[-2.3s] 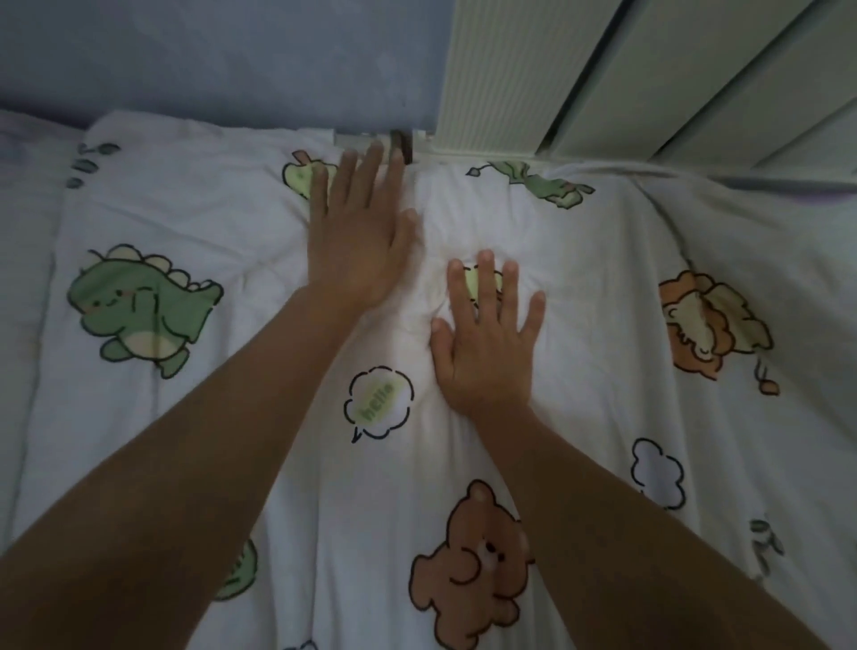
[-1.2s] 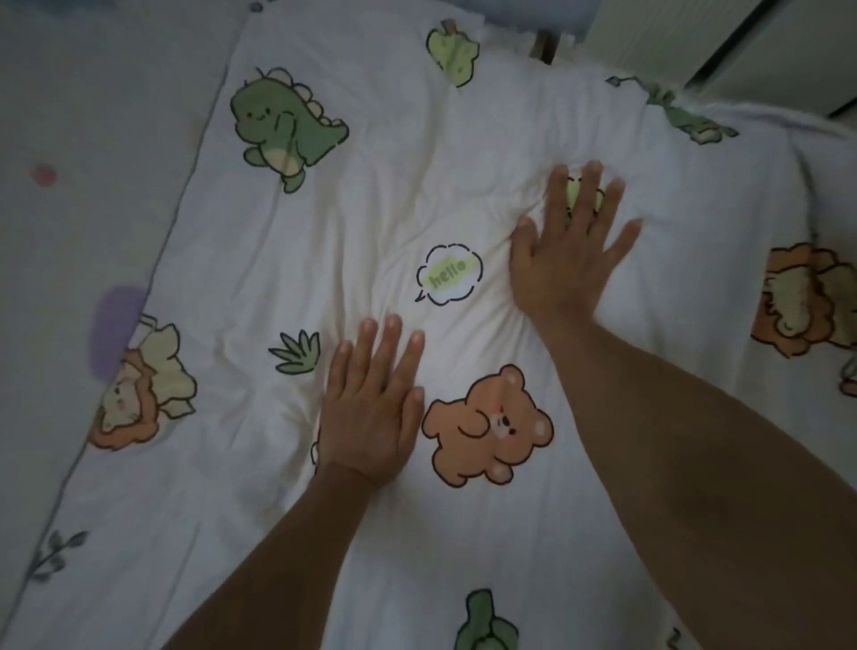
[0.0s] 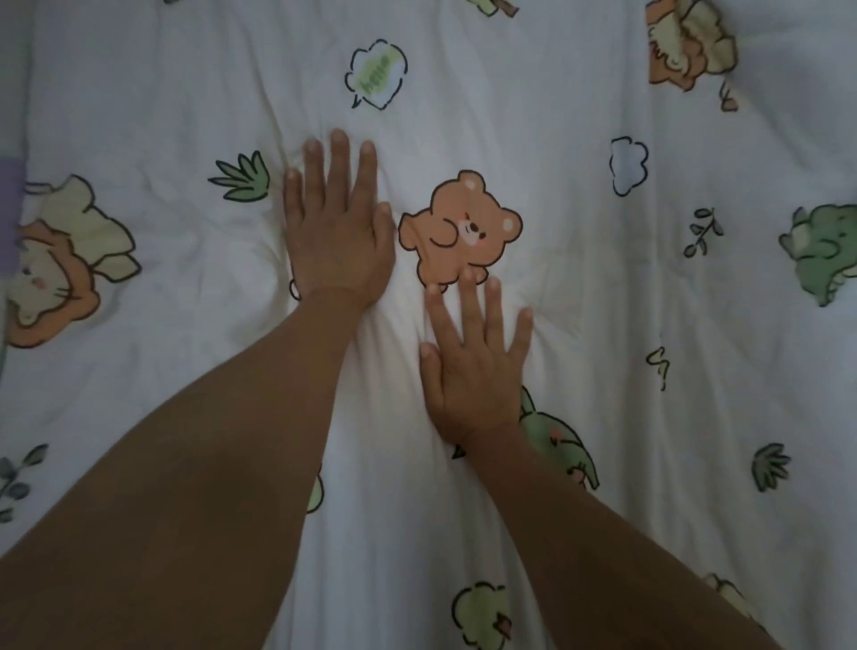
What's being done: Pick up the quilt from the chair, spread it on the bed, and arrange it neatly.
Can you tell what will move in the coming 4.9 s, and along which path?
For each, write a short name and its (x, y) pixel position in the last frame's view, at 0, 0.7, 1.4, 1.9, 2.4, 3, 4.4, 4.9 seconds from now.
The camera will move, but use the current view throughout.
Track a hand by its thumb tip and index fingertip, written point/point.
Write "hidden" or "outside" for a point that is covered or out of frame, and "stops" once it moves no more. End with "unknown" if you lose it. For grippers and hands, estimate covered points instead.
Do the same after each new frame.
white quilt with cartoon animals: (629, 389) (608, 307) (637, 249) (631, 258) (564, 427) (592, 603) outside outside
left hand: (379, 206)/(359, 146) (279, 452)/(272, 386) outside outside outside outside outside outside
right hand: (431, 343)/(439, 288) (440, 370)/(454, 315) outside outside outside outside outside outside

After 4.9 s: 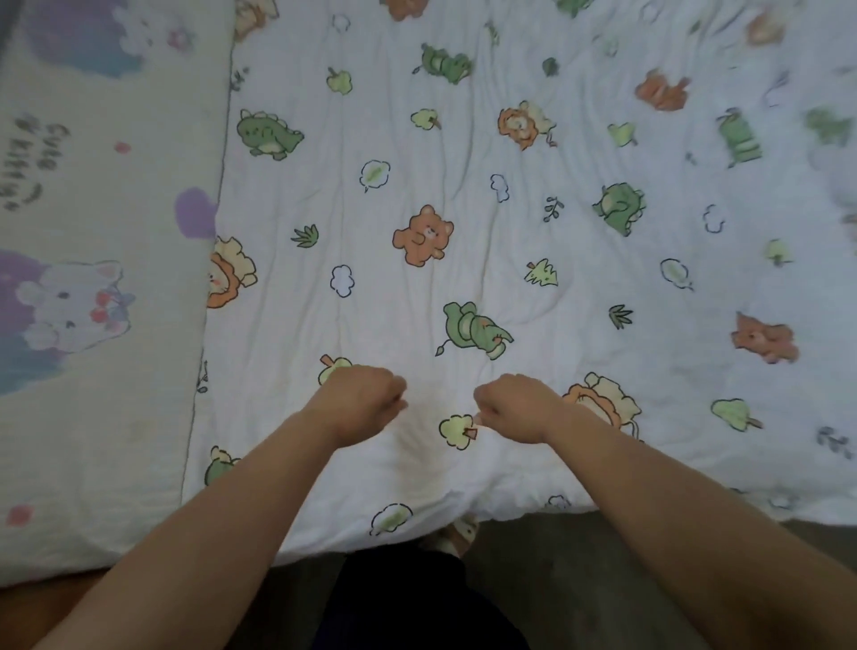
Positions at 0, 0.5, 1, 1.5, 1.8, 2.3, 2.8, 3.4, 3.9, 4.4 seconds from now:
left hand: (409, 391)/(389, 394) (675, 342)/(634, 337) outside outside outside outside outside outside outside outside
right hand: (474, 414)/(499, 416) (751, 392)/(792, 413) outside outside outside outside outside outside outside outside

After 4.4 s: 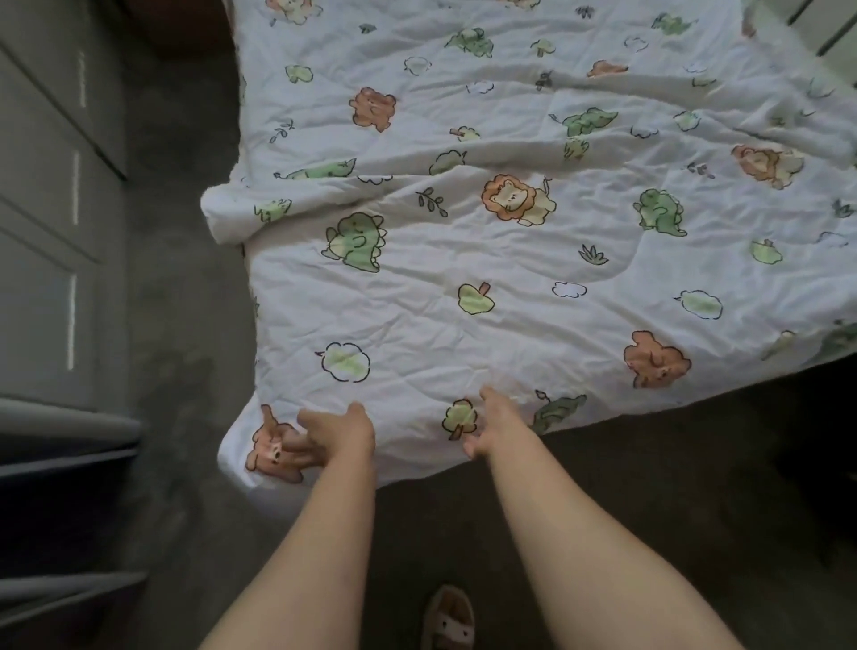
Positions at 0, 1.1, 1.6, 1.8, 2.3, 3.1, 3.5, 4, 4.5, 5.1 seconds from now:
white quilt with cartoon animals: (509, 60) (495, 85) (496, 84) (499, 72) (505, 101) (499, 42) stops
left hand: (355, 406)/(308, 414) (323, 454)/(292, 461) (312, 439)/(311, 450) (316, 448)/(315, 457) (324, 487)/(315, 491) (341, 484)/(338, 486) (444, 425)/(445, 426) (806, 308)/(800, 313) outside outside
right hand: (473, 381)/(471, 403) (495, 429)/(519, 450) (485, 408)/(485, 417) (490, 422)/(487, 426) (508, 459)/(506, 458) (511, 470)/(512, 476) (617, 445)/(611, 458) outside outside outside

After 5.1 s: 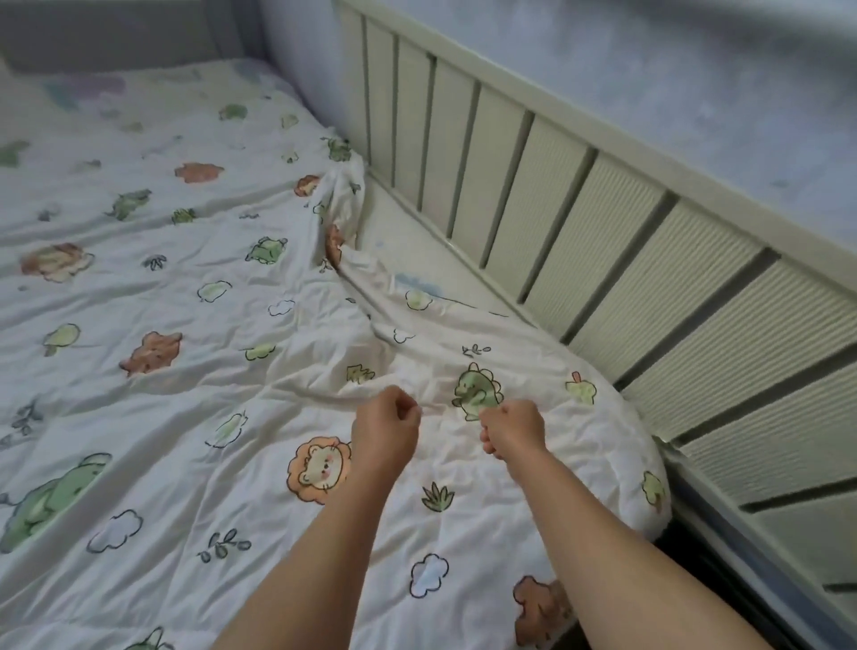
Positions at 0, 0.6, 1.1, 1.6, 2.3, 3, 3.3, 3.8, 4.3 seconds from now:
white quilt with cartoon animals: (60, 315) (173, 267) (244, 244) (221, 254) (223, 250) (200, 261) (202, 257) (217, 253) (231, 259)
left hand: (412, 405)/(413, 410) (380, 335)/(361, 308) (425, 337)/(427, 315) (408, 362)/(393, 348) (417, 350)/(416, 349) (386, 299)/(376, 280) (379, 273)/(365, 255) (385, 277)/(376, 260) (395, 271)/(384, 254)
right hand: (486, 414)/(488, 426) (411, 304)/(407, 280) (504, 296)/(502, 295) (481, 286)/(486, 271) (488, 292)/(484, 277) (422, 247)/(419, 236) (403, 229)/(399, 221) (403, 221)/(393, 206) (401, 223)/(405, 211)

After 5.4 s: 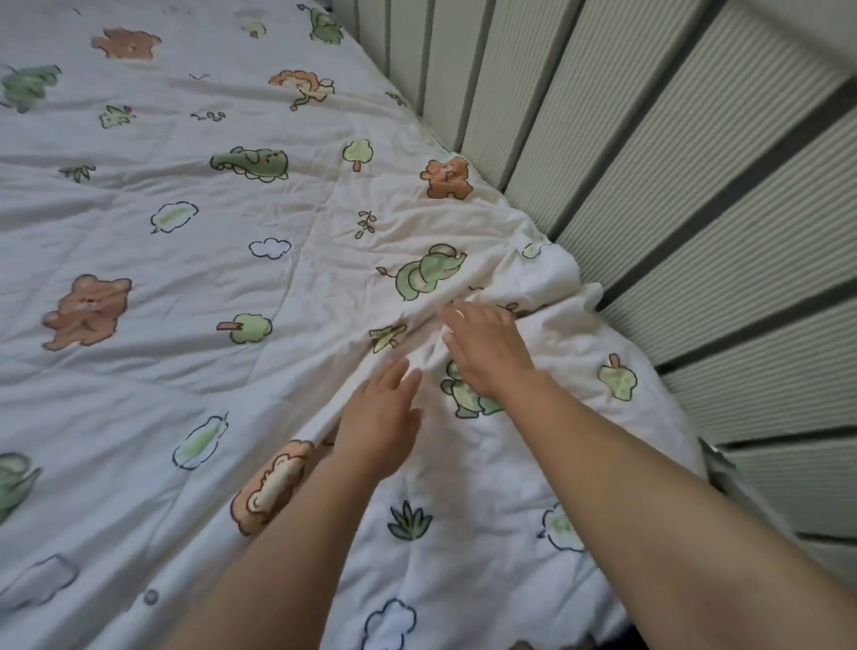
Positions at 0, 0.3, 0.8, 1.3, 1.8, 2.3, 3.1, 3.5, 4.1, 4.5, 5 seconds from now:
white quilt with cartoon animals: (60, 188) (60, 188) (290, 279) (375, 302) (361, 287) (328, 289) outside outside outside outside outside
left hand: (421, 403)/(420, 362) (454, 498)/(458, 450) (491, 515)/(483, 511) (576, 589)/(573, 588) (559, 542)/(546, 514) (548, 545)/(548, 547) (338, 627)/(333, 594) outside outside outside outside
right hand: (448, 329)/(441, 303) (516, 410)/(505, 387) (633, 439)/(644, 421) (731, 511)/(728, 507) (692, 454)/(703, 437) (710, 477)/(705, 467) (404, 511)/(400, 495) outside outside outside outside

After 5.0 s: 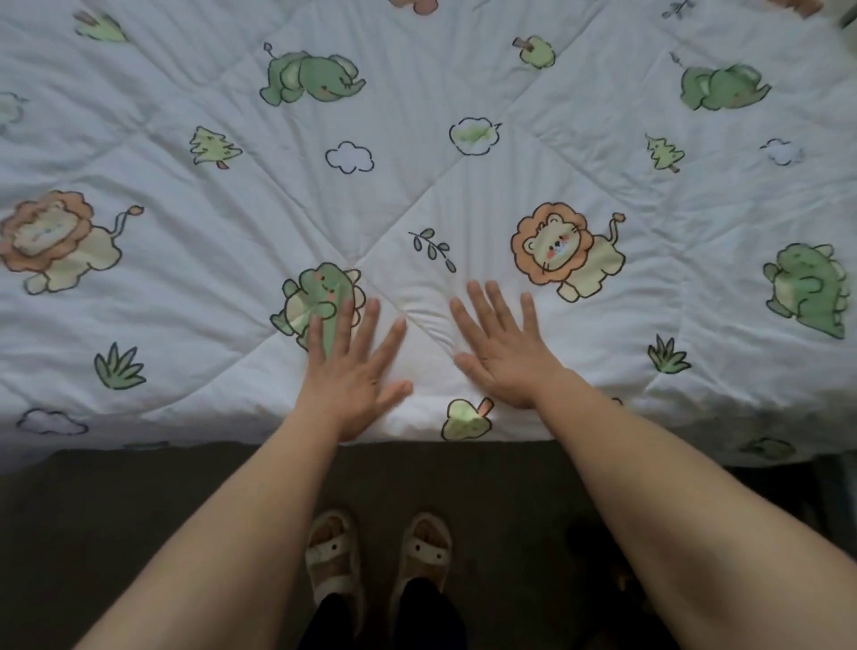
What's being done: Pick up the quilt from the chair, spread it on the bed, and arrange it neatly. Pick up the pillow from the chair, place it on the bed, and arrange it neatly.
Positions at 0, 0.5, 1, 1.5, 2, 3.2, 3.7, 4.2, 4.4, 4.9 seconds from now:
white quilt with cartoon animals: (308, 40) (297, 20) outside outside outside hidden hidden hidden hidden hidden
left hand: (410, 378)/(396, 314) (374, 387)/(396, 318) (359, 307)/(360, 267) outside unknown
right hand: (459, 352)/(459, 296) (461, 388)/(458, 300) (448, 311)/(449, 278) (101, 36)/(209, 73) unknown

